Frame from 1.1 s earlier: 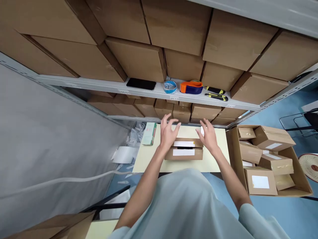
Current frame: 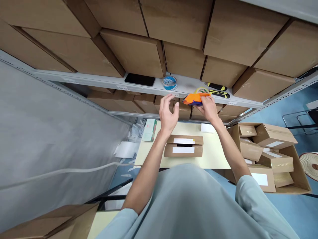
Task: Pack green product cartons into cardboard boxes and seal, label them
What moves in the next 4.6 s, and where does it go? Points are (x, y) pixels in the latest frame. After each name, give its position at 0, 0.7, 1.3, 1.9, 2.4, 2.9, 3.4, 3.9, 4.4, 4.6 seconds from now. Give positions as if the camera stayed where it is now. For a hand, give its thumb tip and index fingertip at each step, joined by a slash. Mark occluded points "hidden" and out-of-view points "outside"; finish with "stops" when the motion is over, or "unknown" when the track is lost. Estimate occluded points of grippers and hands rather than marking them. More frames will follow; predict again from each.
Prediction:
orange and blue tape dispenser: (197, 98) (204, 149) (205, 154) (212, 153) (212, 156) (211, 158) (204, 153) (182, 146) (178, 143) (177, 142)
left hand: (178, 102)/(175, 96) (188, 142)/(192, 137) (196, 147)/(195, 143) (185, 154)/(184, 145) (183, 173)/(183, 176) (179, 196)/(186, 204) (178, 168)/(176, 171) (159, 146)/(158, 147) (160, 143)/(159, 144) (160, 143)/(159, 144)
right hand: (194, 104)/(197, 99) (208, 151)/(203, 149) (210, 156)/(204, 153) (212, 158)/(212, 156) (211, 164)/(212, 160) (208, 162)/(212, 160) (203, 162)/(205, 156) (182, 154)/(189, 150) (177, 150)/(187, 146) (176, 149)/(185, 146)

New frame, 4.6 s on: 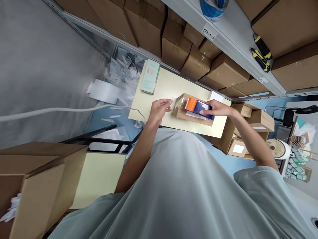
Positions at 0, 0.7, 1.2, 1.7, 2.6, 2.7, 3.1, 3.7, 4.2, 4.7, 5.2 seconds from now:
orange and blue tape dispenser: (199, 108) (196, 108) (198, 108) (198, 108) (201, 108) (201, 108) (202, 110) (214, 113) (243, 121) (234, 122) (225, 121)
left hand: (175, 102)/(171, 102) (180, 104)/(177, 104) (182, 106)/(180, 105) (182, 103)/(180, 104) (188, 102)/(190, 93) (189, 100)/(190, 94) (189, 117)/(189, 92) (188, 122)/(193, 95) (186, 119)/(191, 94) (185, 120)/(195, 100) (200, 127)/(196, 109)
right hand: (199, 115)/(204, 114) (197, 115)/(201, 115) (197, 116)/(202, 115) (197, 117)/(203, 116) (199, 115)/(204, 115) (199, 115)/(204, 115) (200, 117)/(206, 117) (212, 119)/(217, 121) (244, 126)/(242, 128) (233, 126)/(232, 126) (219, 124)/(224, 126)

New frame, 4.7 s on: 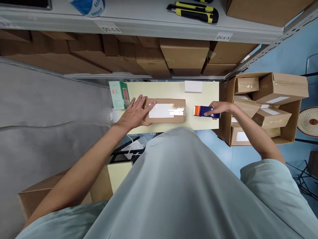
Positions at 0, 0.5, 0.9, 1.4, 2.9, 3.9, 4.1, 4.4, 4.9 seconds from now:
small cardboard box with white label: (164, 111) (171, 116) (171, 116) (162, 115) (160, 116) (163, 116) (164, 116) (164, 116) (152, 101)
orange and blue tape dispenser: (206, 112) (202, 111) (201, 112) (200, 110) outside stops
left hand: (153, 125)/(155, 101) (174, 128)/(169, 107) (184, 125)/(183, 104) (176, 126)/(176, 106) (158, 115)/(152, 102) (147, 110)/(145, 109) (155, 112)/(141, 108) (152, 111)/(146, 109) (133, 114)/(124, 102)
right hand: (203, 118)/(211, 116) (197, 117)/(205, 118) (198, 116)/(201, 117) (197, 113)/(201, 112) (168, 108)/(170, 94) (174, 112)/(182, 103) (168, 113)/(180, 102) (177, 109)/(183, 103) (173, 115)/(179, 105)

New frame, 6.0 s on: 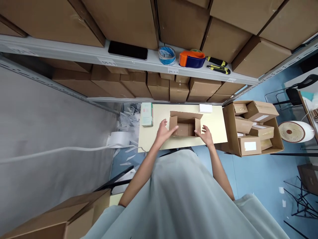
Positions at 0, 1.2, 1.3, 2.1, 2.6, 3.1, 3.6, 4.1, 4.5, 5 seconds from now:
small cardboard box with white label: (185, 125) (156, 171) (154, 176) outside outside stops
left hand: (176, 127)/(167, 120) (143, 203)/(139, 201) (144, 209)/(140, 208) outside outside outside outside outside outside outside
right hand: (196, 130)/(202, 126) (174, 141)/(176, 142) (171, 145)/(174, 145) (111, 213)/(122, 199) outside (91, 221)/(82, 216) (86, 216)/(81, 211) outside outside outside

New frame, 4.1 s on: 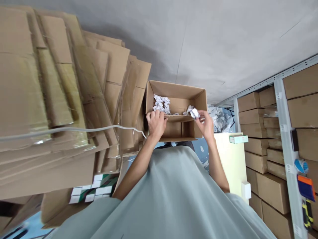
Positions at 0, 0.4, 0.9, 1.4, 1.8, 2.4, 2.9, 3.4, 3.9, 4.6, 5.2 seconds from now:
small cardboard box with white label: (179, 129) (179, 129) (179, 129) (179, 129) (179, 129) (179, 129) (179, 129) (179, 129) (179, 129) (179, 136) (226, 157)
crumpled white paper ball: (195, 114) (184, 128) (184, 128) (184, 128) (184, 128) (184, 128) (184, 128) (184, 128) (184, 128) (187, 132) (229, 155)
crumpled white paper ball: (187, 112) (187, 112) (187, 112) (184, 110) (190, 122) (176, 129) (176, 129) (176, 129) (176, 129) (177, 133) (214, 150)
crumpled white paper ball: (190, 108) (190, 108) (190, 108) (190, 108) (190, 108) (190, 108) (192, 113) (194, 120) (172, 132) (170, 136) (208, 149)
left hand: (166, 119)/(165, 116) (166, 119)/(165, 116) (165, 122)/(163, 120) (165, 123)/(164, 121) (167, 119)/(165, 116) (167, 120)/(165, 118) (165, 123)/(164, 122) (168, 118)/(165, 115) (168, 118)/(165, 115) (170, 122)/(164, 107) (223, 147)/(223, 130)
right hand: (196, 118)/(195, 113) (191, 125)/(190, 122) (185, 115)/(185, 108) (183, 112)/(184, 111) (190, 126)/(188, 125) (189, 108)/(188, 104) (187, 110)/(189, 106) (190, 119)/(194, 112) (193, 121)/(194, 118) (192, 138)/(196, 134) (226, 163)/(227, 161)

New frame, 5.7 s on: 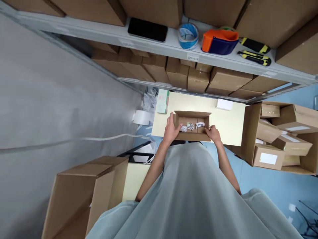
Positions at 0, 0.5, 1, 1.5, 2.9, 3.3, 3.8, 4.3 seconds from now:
small cardboard box with white label: (192, 126) (189, 121) (180, 122) (180, 122) (194, 120) (193, 123) (175, 129) (133, 184)
green product carton: (162, 101) (161, 100) (163, 101) (174, 103) (193, 119) (192, 119) (175, 123) (133, 172)
crumpled white paper ball: (200, 125) (197, 122) (191, 122) (181, 122) hidden hidden hidden hidden
crumpled white paper ball: (190, 126) (190, 123) (190, 125) (190, 125) (190, 125) (190, 126) (178, 131) (142, 176)
crumpled white paper ball: (183, 128) (183, 124) (183, 124) (183, 124) (183, 124) (182, 125) (169, 135) (137, 186)
left hand: (181, 124)/(172, 111) (165, 106)/(155, 100) (165, 111)/(159, 104) (161, 116)/(162, 101) (182, 123)/(186, 114) (177, 126)/(176, 116) (160, 140)/(156, 131) (128, 203)/(119, 198)
right hand: (206, 129)/(210, 128) (204, 116)/(213, 112) (164, 103)/(169, 96) (184, 110)/(186, 88) (206, 126)/(207, 124) (209, 128)/(208, 127) (193, 125)/(193, 124) (144, 165)/(145, 162)

